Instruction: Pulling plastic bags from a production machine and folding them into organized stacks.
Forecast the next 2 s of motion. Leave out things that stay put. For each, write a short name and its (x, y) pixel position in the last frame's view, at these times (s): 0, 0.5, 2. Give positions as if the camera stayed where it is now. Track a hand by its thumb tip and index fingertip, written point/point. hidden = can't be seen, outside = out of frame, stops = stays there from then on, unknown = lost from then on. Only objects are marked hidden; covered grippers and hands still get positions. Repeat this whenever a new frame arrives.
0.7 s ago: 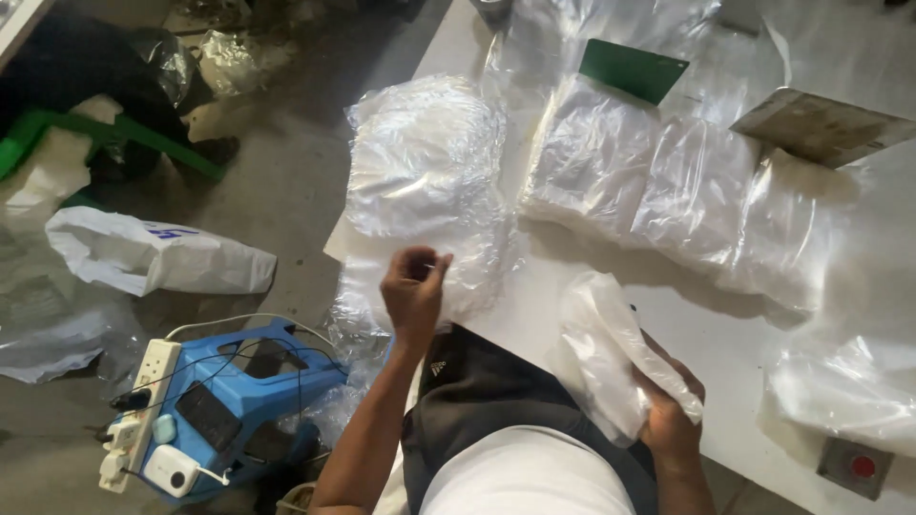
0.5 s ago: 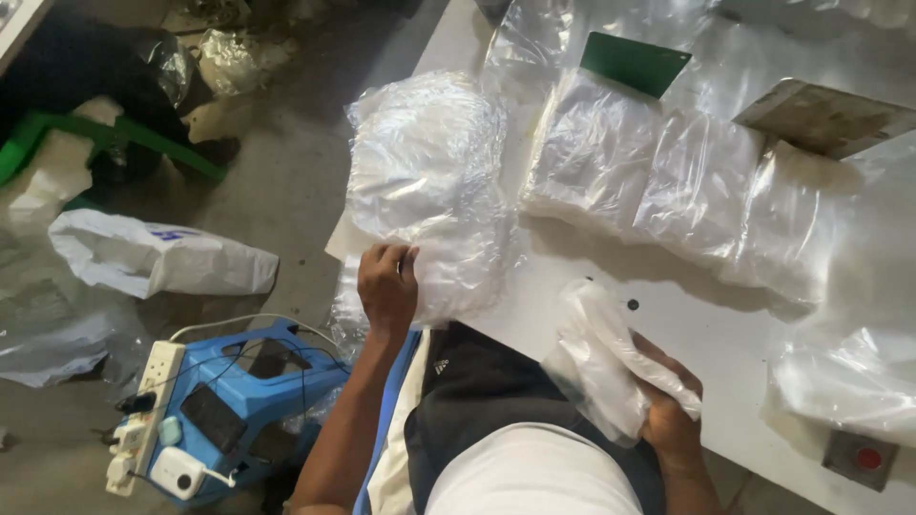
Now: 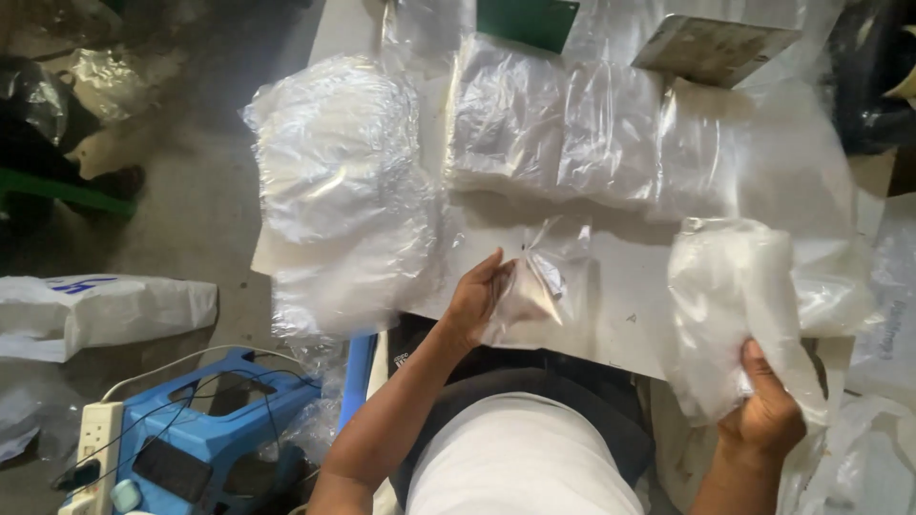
folded bundle of plastic bags: (733, 315) (606, 316) (609, 284)
single clear plastic bag: (541, 283) (511, 287) (533, 260)
left hand: (499, 251)/(554, 277) (525, 264)/(515, 254) (554, 299)/(559, 299)
right hand: (743, 341)/(782, 318) (614, 370)/(605, 320) (610, 313)/(615, 291)

